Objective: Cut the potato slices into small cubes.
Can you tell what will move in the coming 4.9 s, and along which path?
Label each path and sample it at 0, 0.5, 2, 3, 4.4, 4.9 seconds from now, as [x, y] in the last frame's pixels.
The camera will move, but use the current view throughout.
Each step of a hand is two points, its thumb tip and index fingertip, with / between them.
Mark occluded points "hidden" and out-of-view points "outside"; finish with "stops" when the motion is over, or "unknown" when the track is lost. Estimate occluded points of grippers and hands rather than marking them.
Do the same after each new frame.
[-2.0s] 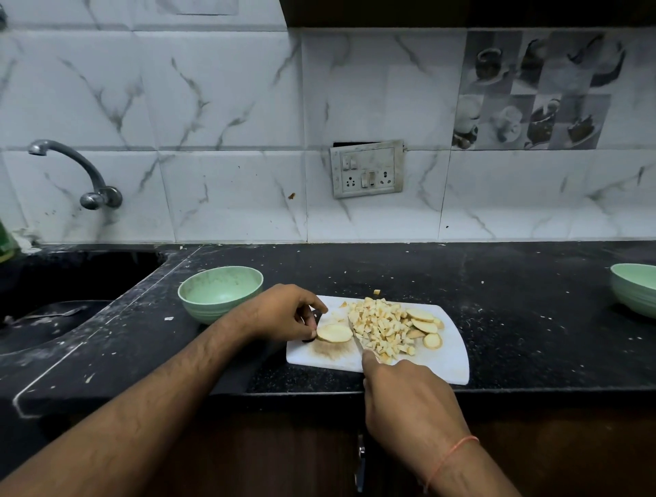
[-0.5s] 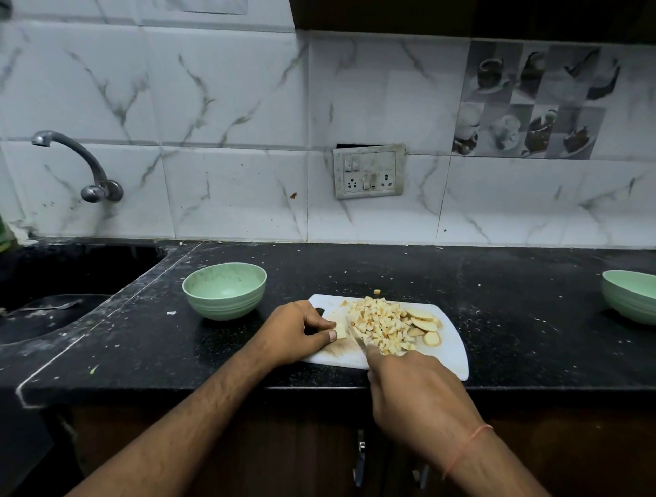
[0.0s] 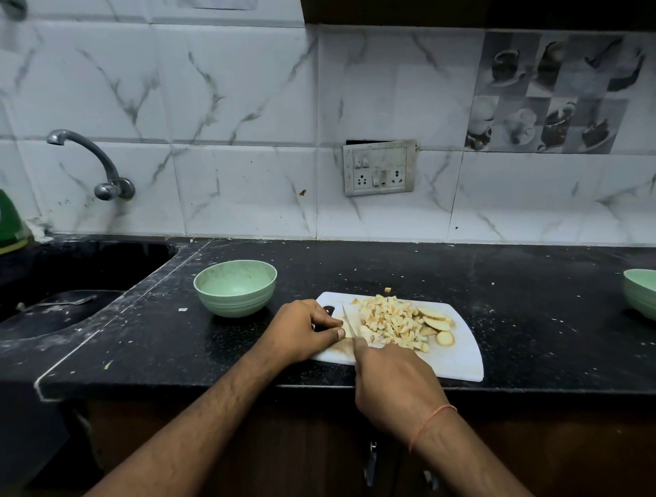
knife with orange handle: [356, 337] [361, 337] [349, 343] [354, 345] [401, 307] [415, 295]
right hand: [360, 358]/[356, 320] [370, 346]/[363, 333] [354, 362]/[350, 326] [362, 366]/[350, 325] [422, 324]/[408, 305] [447, 306]/[430, 302]

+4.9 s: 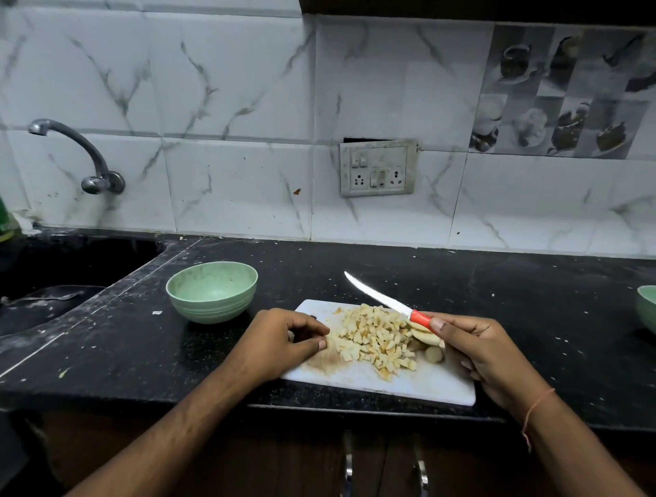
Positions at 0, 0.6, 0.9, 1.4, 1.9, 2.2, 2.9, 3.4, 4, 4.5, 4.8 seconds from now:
knife with orange handle: [402, 308] [417, 298] [419, 297] [421, 295] [423, 293] [424, 293] [424, 292] [423, 292] [423, 291] [425, 295] [383, 330]
left hand: [325, 342]/[329, 331] [365, 351]/[360, 301] [368, 340]/[363, 308] [368, 286]/[383, 286] [375, 299]/[379, 298] [370, 312]/[362, 310] [306, 327]/[303, 326] [307, 331]/[289, 329] [310, 324]/[301, 324] [318, 337]/[323, 338] [297, 327]/[306, 319]
right hand: [436, 322]/[419, 316] [447, 317]/[430, 310] [448, 315]/[432, 309] [451, 313]/[434, 308] [452, 312]/[435, 307] [452, 312]/[436, 306] [453, 312]/[437, 306] [453, 312]/[437, 306] [453, 312]/[437, 306] [454, 313]/[438, 306] [408, 348]/[399, 330]

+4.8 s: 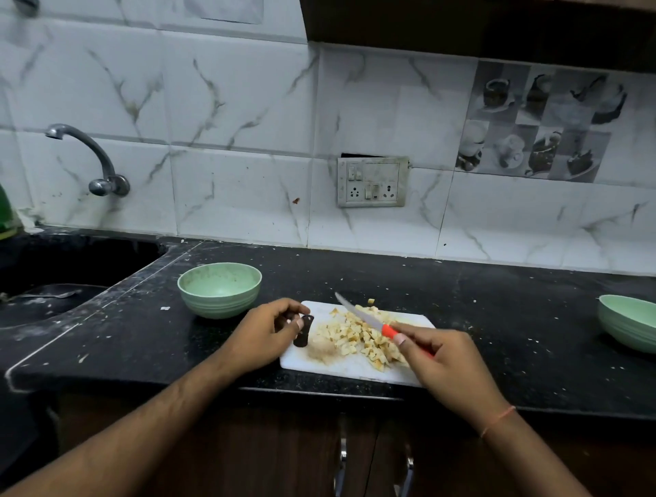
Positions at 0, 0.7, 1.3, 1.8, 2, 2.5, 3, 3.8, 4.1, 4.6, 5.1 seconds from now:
knife with orange handle: [376, 324] [349, 361] [413, 299] [413, 302] [416, 300] [421, 297] [422, 296] [425, 297] [424, 295] [424, 295] [432, 291]
left hand: [298, 323]/[306, 316] [299, 324]/[303, 313] [291, 340]/[313, 310] [294, 340]/[311, 311] [320, 331]/[332, 305] [326, 310]/[336, 300] [336, 312]/[343, 302] [307, 348]/[317, 319] [308, 340]/[318, 316] [307, 333]/[319, 317] [395, 301]/[401, 287]
right hand: [398, 340]/[390, 324] [374, 377]/[355, 347] [437, 311]/[424, 304] [437, 312]/[425, 308] [441, 310]/[429, 304] [444, 307]/[431, 301] [446, 306]/[433, 300] [446, 305]/[433, 300] [446, 305]/[433, 300] [446, 305]/[434, 300] [451, 301]/[440, 296]

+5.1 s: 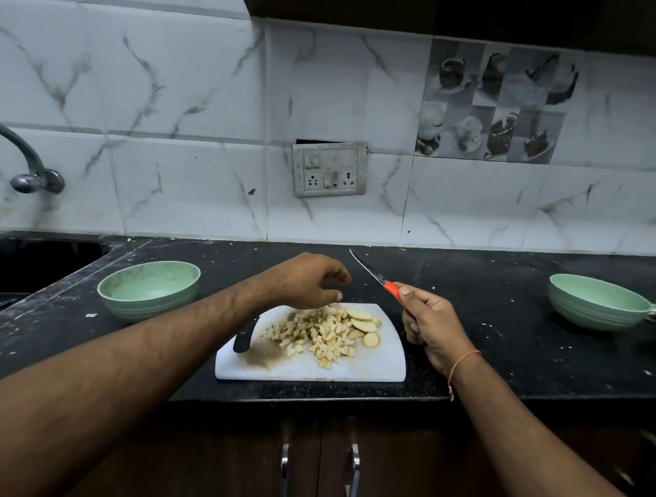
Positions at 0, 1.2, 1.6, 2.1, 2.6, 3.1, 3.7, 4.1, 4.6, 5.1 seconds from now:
knife with orange handle: [382, 281] [365, 290] [263, 360] [296, 353] [298, 350] [307, 347] [291, 343] [273, 341] [267, 339] [266, 353]
oval potato slice: [360, 314] [251, 296] [248, 295] [250, 289] [269, 337] stops
pile of diced potato: [315, 331] [315, 331] [315, 331] [316, 326] [300, 329] stops
left hand: [342, 293]/[350, 278] [244, 278]/[256, 296] [240, 278]/[252, 292] [253, 288]/[258, 303] [269, 307]/[251, 341] [262, 347]/[262, 319] [267, 343]/[266, 316] [263, 346]/[259, 328] [262, 347]/[255, 334] [261, 346]/[257, 333]
right hand: [401, 290]/[391, 286] [383, 302]/[376, 288] [274, 375]/[271, 341] [305, 368]/[306, 337] [309, 352]/[302, 353] [328, 353]/[314, 358] [309, 357]/[292, 353] [281, 344]/[281, 342] [274, 359]/[273, 325] [272, 366]/[272, 325]

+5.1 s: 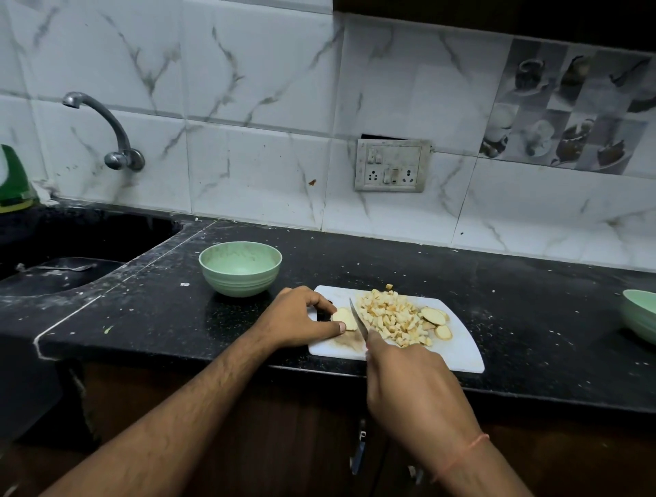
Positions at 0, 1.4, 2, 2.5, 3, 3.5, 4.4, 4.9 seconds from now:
knife with orange handle: [365, 333] [349, 320] [352, 328] [345, 332] [346, 327] [344, 335] [378, 322] [373, 326]
left hand: [344, 327]/[335, 316] [337, 325]/[335, 314] [338, 325]/[335, 314] [336, 323]/[335, 314] [332, 320]/[334, 315] [332, 319]/[332, 316] [359, 323]/[345, 304] [329, 324]/[336, 305]
right hand: [373, 345]/[368, 308] [356, 335]/[352, 322] [361, 342]/[355, 310] [356, 362]/[349, 315] [353, 345]/[350, 311] [352, 364]/[346, 319] [391, 336]/[383, 307] [384, 340]/[377, 314]

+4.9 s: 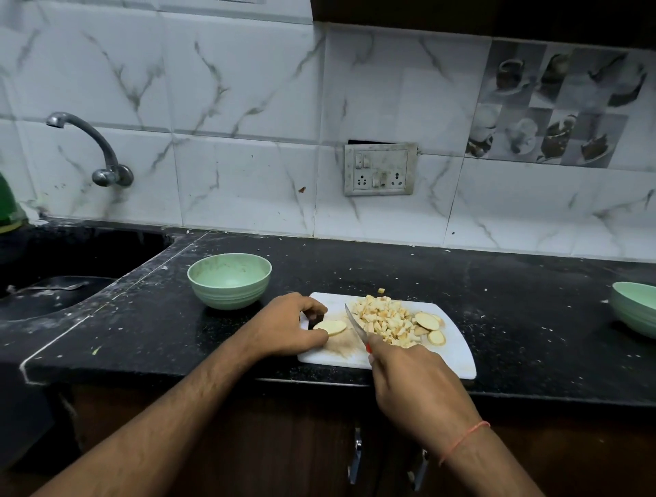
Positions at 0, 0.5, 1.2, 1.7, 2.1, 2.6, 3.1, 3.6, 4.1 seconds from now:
knife with orange handle: [362, 334] [362, 337] [352, 342] [341, 333] [358, 334] [344, 345] [350, 331] [340, 341] [346, 331]
right hand: [373, 347]/[366, 321] [375, 348]/[366, 318] [367, 363]/[359, 323] [351, 351]/[343, 320] [370, 344]/[357, 320] [356, 361]/[347, 331] [361, 337]/[350, 314] [351, 366]/[342, 325] [358, 343]/[347, 327]

